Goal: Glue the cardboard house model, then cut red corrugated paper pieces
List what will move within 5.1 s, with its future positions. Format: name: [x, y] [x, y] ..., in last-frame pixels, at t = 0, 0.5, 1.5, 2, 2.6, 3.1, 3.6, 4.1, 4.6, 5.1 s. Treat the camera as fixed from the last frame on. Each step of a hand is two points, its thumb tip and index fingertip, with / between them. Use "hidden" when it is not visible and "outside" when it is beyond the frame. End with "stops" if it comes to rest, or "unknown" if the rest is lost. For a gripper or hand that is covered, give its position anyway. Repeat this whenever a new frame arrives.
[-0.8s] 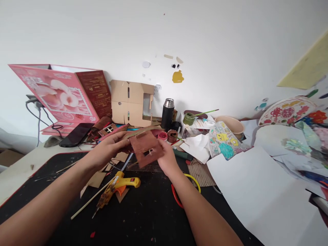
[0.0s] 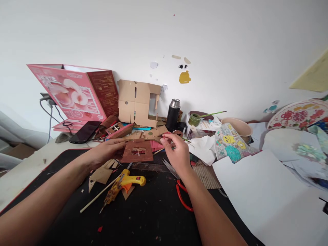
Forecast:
red-brown cardboard house model: [138, 150] [144, 142] [146, 139] [146, 146] [143, 144] [143, 141] [144, 142] [142, 145] [142, 147] [137, 140]
left hand: [131, 141]/[135, 142] [134, 147]/[140, 136] [136, 145]/[140, 139] [138, 149]/[139, 145] [137, 147]/[138, 139] [138, 146]/[137, 138] [137, 147]/[138, 139] [134, 144]/[136, 138] [138, 148]/[139, 139] [133, 141]/[134, 136]
right hand: [162, 138]/[161, 137] [162, 139]/[160, 142] [160, 141]/[159, 145] [169, 132]/[164, 140] [161, 137]/[161, 140] [155, 142]/[158, 139] [153, 144]/[156, 139] [151, 148]/[154, 143] [149, 151]/[152, 145] [155, 142]/[156, 147]

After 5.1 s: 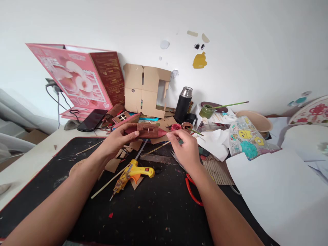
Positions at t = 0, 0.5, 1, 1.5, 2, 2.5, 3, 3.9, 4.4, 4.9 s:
red-brown cardboard house model: [146, 131] [136, 122] [134, 121] [128, 115] [128, 114] [135, 120] [137, 121] stops
yellow hot glue gun: [130, 172] [129, 172] [128, 171] [142, 147] [159, 131] [163, 136] [160, 138] [163, 137] stops
left hand: [142, 132]/[142, 126] [133, 123]/[133, 118] [129, 121]/[130, 117] [118, 115]/[121, 114] [119, 115]/[123, 114] [131, 122]/[132, 118] [134, 123]/[135, 118] [136, 126]/[136, 118] unknown
right hand: [166, 134]/[166, 139] [133, 180]/[142, 167] [137, 173]/[142, 171] [149, 146]/[152, 154] [162, 139]/[160, 146] [152, 140]/[151, 144] [153, 141]/[154, 153] [154, 139]/[160, 154] [156, 137]/[162, 154] [156, 139]/[161, 152]

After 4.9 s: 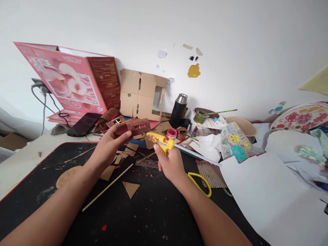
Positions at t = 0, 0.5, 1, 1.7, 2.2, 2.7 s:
yellow hot glue gun: [161, 141] [164, 140] stops
right hand: [154, 144]/[158, 157] [156, 142]/[160, 159] [157, 142]/[162, 160] [155, 143]/[161, 160] [159, 140]/[164, 162] [157, 141]/[162, 159]

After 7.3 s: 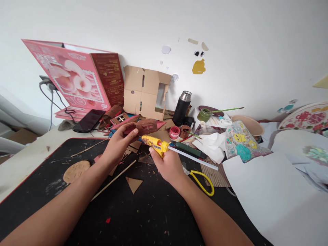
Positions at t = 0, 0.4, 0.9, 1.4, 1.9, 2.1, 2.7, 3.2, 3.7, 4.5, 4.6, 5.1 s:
red-brown cardboard house model: hidden [144, 127] [144, 127] [142, 123] [138, 125] [136, 125] stops
yellow hot glue gun: [156, 144] [156, 144] [155, 145] [157, 144] [160, 143] [162, 142] [161, 141] stops
right hand: [150, 148]/[152, 156] [150, 148]/[152, 155] [150, 149]/[151, 154] [150, 148]/[154, 161] [152, 147]/[153, 156] [153, 145]/[153, 150] [154, 143]/[153, 151] [154, 143]/[154, 154] [154, 143]/[158, 155] [154, 144]/[158, 157] [154, 144]/[158, 158] [156, 142]/[161, 155]

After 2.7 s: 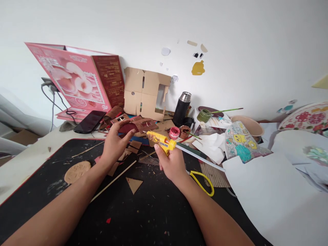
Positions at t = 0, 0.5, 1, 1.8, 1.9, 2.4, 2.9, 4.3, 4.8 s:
left hand: [135, 129]/[131, 121] [131, 128]/[129, 120] [129, 128]/[127, 118] stops
right hand: [154, 144]/[153, 151] [155, 143]/[154, 154] [154, 144]/[158, 156] [154, 144]/[158, 158] [154, 144]/[158, 158] [156, 143]/[161, 156] [153, 145]/[160, 161] [154, 142]/[160, 156] [155, 142]/[160, 154]

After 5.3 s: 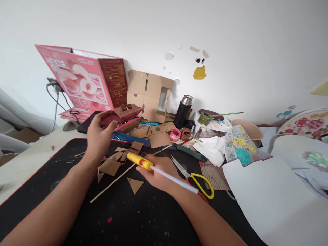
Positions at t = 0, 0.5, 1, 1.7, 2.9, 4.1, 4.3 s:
red-brown cardboard house model: [122, 115] [132, 116] [141, 123] [154, 136] [155, 146] stops
yellow hot glue gun: [140, 162] [130, 175] [128, 179] [134, 179] stops
left hand: [117, 120]/[112, 112] [128, 123]/[124, 117] [134, 129]/[132, 124] [144, 138]/[144, 134] [148, 144]/[150, 141] [144, 136]/[147, 132] [147, 137]/[147, 131]
right hand: [137, 167]/[143, 166] [134, 180]/[135, 170] [133, 178]/[134, 168] [171, 136]/[168, 139] [166, 142]/[163, 140] [166, 146]/[159, 144] [166, 146]/[160, 144]

